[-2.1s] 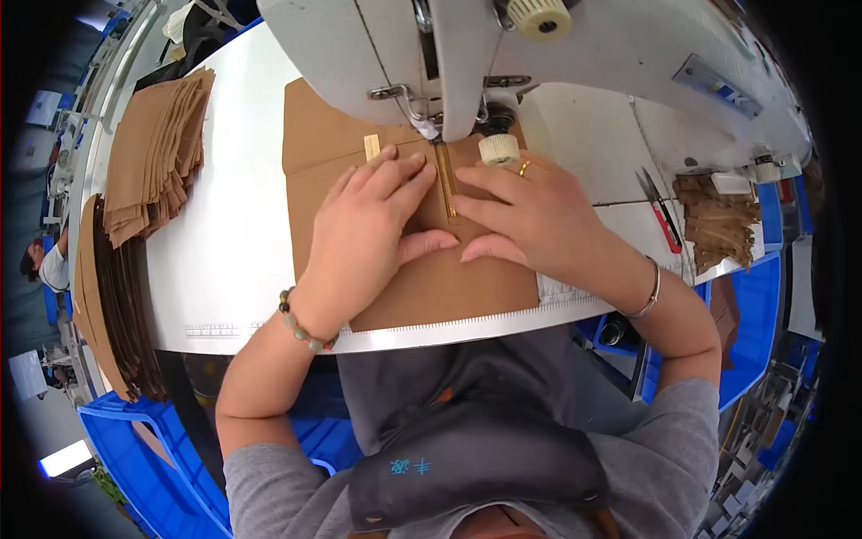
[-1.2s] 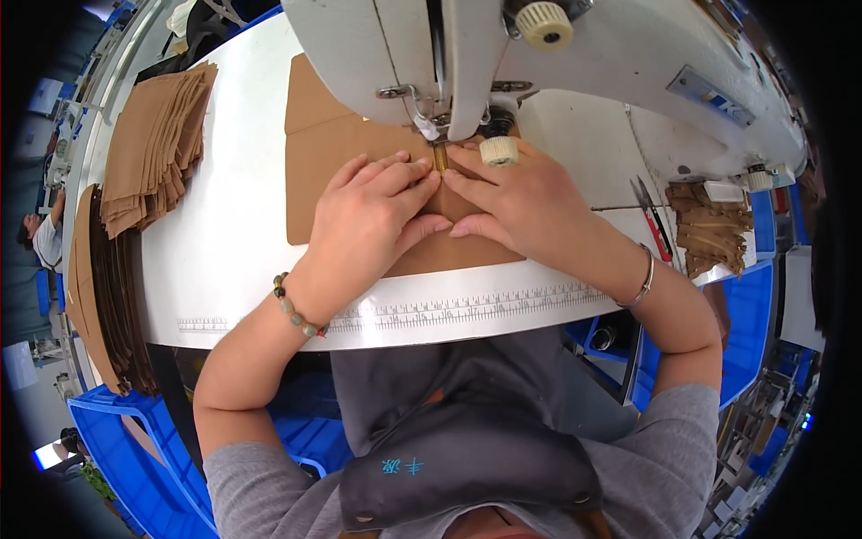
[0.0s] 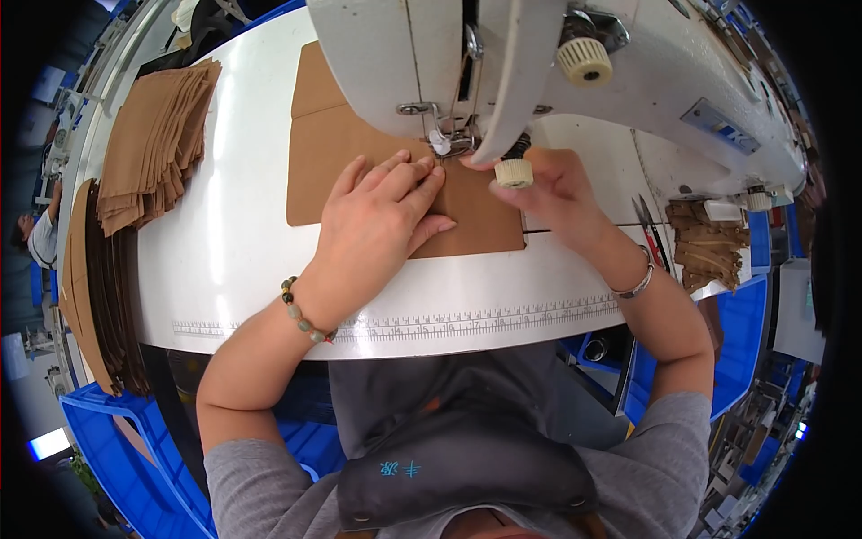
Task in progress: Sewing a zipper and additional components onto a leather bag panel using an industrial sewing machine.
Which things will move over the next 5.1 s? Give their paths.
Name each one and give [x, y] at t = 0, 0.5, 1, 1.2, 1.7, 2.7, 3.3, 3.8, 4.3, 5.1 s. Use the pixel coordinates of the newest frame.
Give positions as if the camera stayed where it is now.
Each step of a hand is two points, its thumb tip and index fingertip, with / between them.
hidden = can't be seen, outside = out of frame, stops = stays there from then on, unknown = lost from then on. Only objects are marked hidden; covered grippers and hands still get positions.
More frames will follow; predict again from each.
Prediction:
brown leather panel with gold zipper: [407, 146] [402, 142] [403, 141] [404, 138] [402, 139] [518, 179] [516, 177] [523, 172] [537, 156] [489, 168]
right hand: [481, 206]/[479, 184] [466, 218]/[463, 175] [464, 212]/[461, 169] [465, 210]/[464, 170] [465, 207]/[469, 174] [558, 234]/[565, 209] [790, 198]/[784, 187] [791, 194]/[783, 177] [713, 256]/[711, 232] [625, 321]/[629, 286]

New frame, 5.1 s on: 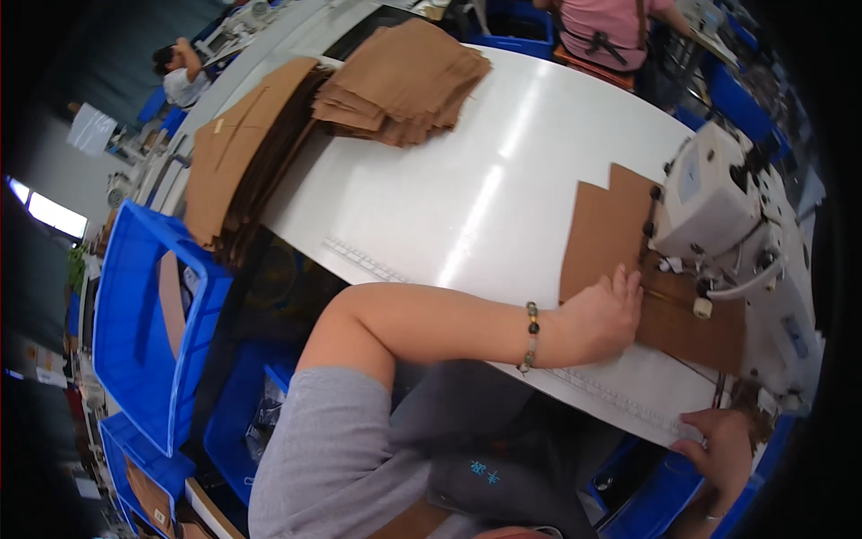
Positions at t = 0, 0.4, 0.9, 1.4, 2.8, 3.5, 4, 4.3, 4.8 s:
brown leather panel with gold zipper: [653, 290] [659, 281] [649, 275] [640, 267] [655, 291] [656, 284] stops
left hand: [614, 324]/[633, 288] [596, 286]/[619, 283] [558, 298]/[579, 272] [626, 226]/[637, 206] [611, 302]/[629, 274] [620, 299]/[634, 269] [624, 304]/[632, 276] stops
right hand: [671, 448]/[686, 424] [639, 334]/[655, 301] [640, 314]/[639, 295] [642, 308]/[646, 283] unknown

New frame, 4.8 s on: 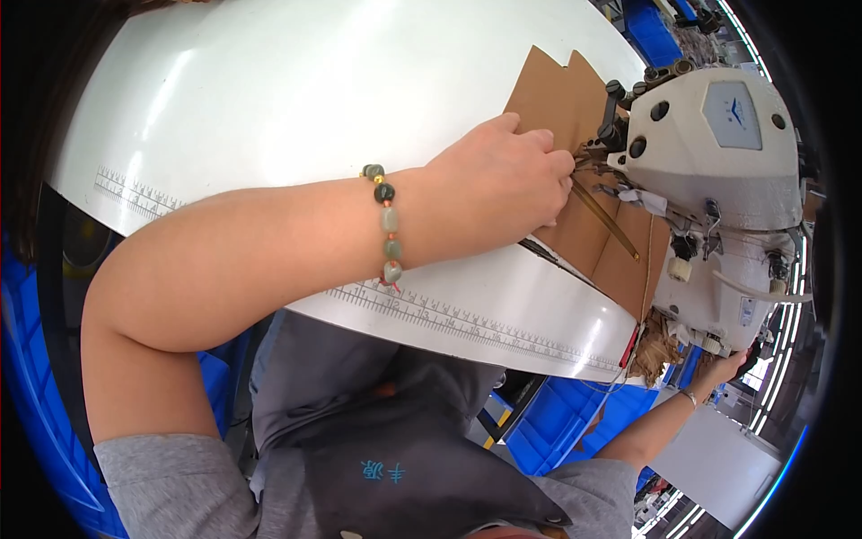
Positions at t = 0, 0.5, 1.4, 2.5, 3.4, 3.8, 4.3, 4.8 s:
brown leather panel with gold zipper: [585, 198] [582, 204] [589, 210] [593, 205] [587, 202] [586, 200] [605, 244] [545, 286]
sewing machine handwheel: [753, 350] [730, 347] hidden hidden [744, 344] [731, 346] hidden hidden
left hand: [536, 221]/[546, 185] [532, 217]/[550, 186] [522, 201]/[544, 175] [532, 198]/[549, 173] [530, 195]/[547, 171] [529, 193]/[546, 171] [584, 288]/[610, 231] [474, 280]/[543, 202]
right hand: [744, 347]/[740, 340] [720, 353]/[715, 348] [540, 232]/[562, 203] unknown

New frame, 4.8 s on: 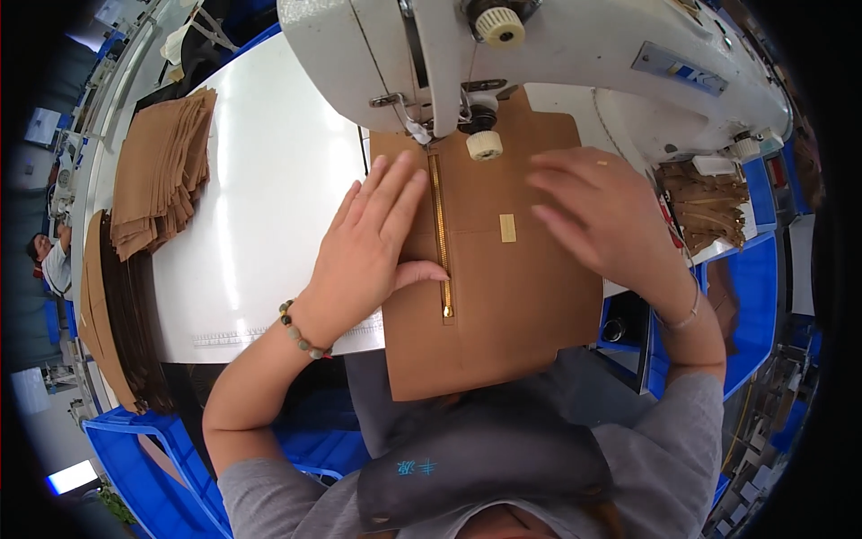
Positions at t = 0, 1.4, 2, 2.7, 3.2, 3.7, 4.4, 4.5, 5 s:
brown leather panel with gold zipper: [485, 243] [491, 246] [491, 244] [493, 239] [495, 236] [489, 232] [498, 226] [503, 224] [520, 217]
left hand: [436, 275]/[428, 186] [449, 267]/[431, 177] [450, 261]/[433, 171] [449, 259]/[427, 169] [419, 232]/[418, 181] [411, 317]/[411, 308] [463, 345]/[463, 324] [468, 342]/[464, 323] [469, 342]/[465, 331]
right hand: [551, 210]/[551, 179] [461, 238]/[453, 184] [462, 234]/[460, 180] [462, 226]/[465, 157] [492, 363]/[465, 317] [522, 337]/[485, 310] [609, 219]/[598, 178] [631, 183]/[614, 154] [589, 270]/[572, 253]

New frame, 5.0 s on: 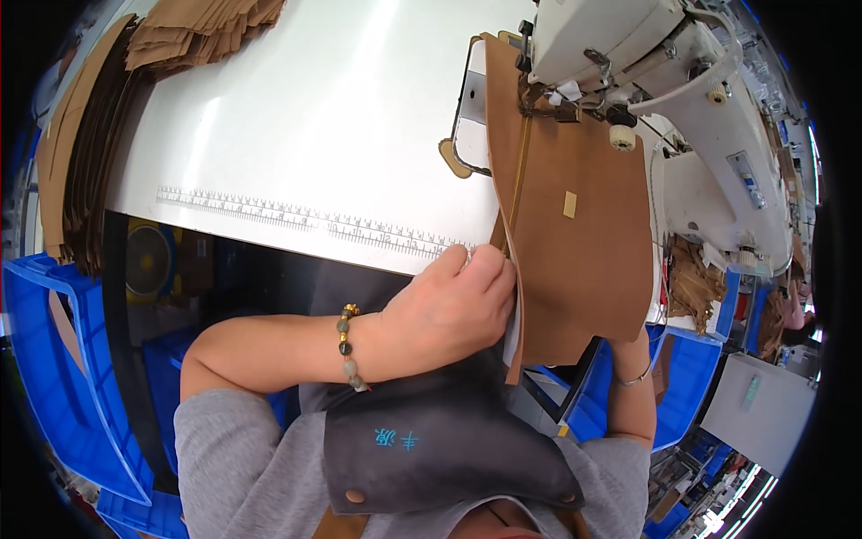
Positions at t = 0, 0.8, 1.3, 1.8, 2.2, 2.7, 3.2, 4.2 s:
brown leather panel with gold zipper: [559, 213] [548, 218] [533, 220] [536, 217] [536, 216] [538, 211] [537, 182] [543, 172]
left hand: [478, 303]/[478, 291] [445, 316]/[472, 298] [426, 323]/[444, 302] [455, 273]/[481, 194] [459, 287]/[490, 195] [465, 288]/[499, 196] [476, 243]/[504, 153] [475, 230]/[496, 172]
right hand: [586, 287]/[574, 268] [619, 289]/[625, 276] [484, 310]/[490, 264] [482, 316]/[493, 268] [499, 267]/[524, 204] [496, 285]/[517, 202] [497, 243]/[525, 163] [508, 219]/[523, 180]

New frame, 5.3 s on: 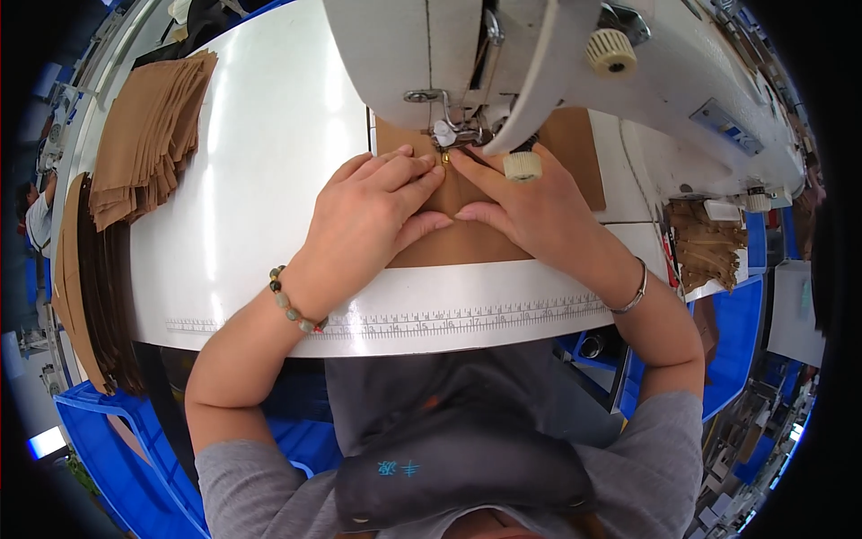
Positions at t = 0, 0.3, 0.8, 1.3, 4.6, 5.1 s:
brown leather panel with gold zipper: [485, 168] [484, 168] [479, 154] [481, 159] [514, 216] [517, 212]
left hand: [439, 220]/[435, 167] [442, 232]/[438, 169] [445, 233]/[434, 169] [445, 225]/[432, 162] [448, 262]/[432, 180] [447, 261]/[430, 176]
right hand: [462, 219]/[466, 170] [494, 180]/[478, 156] [460, 228]/[458, 173] [459, 215]/[465, 173] unknown

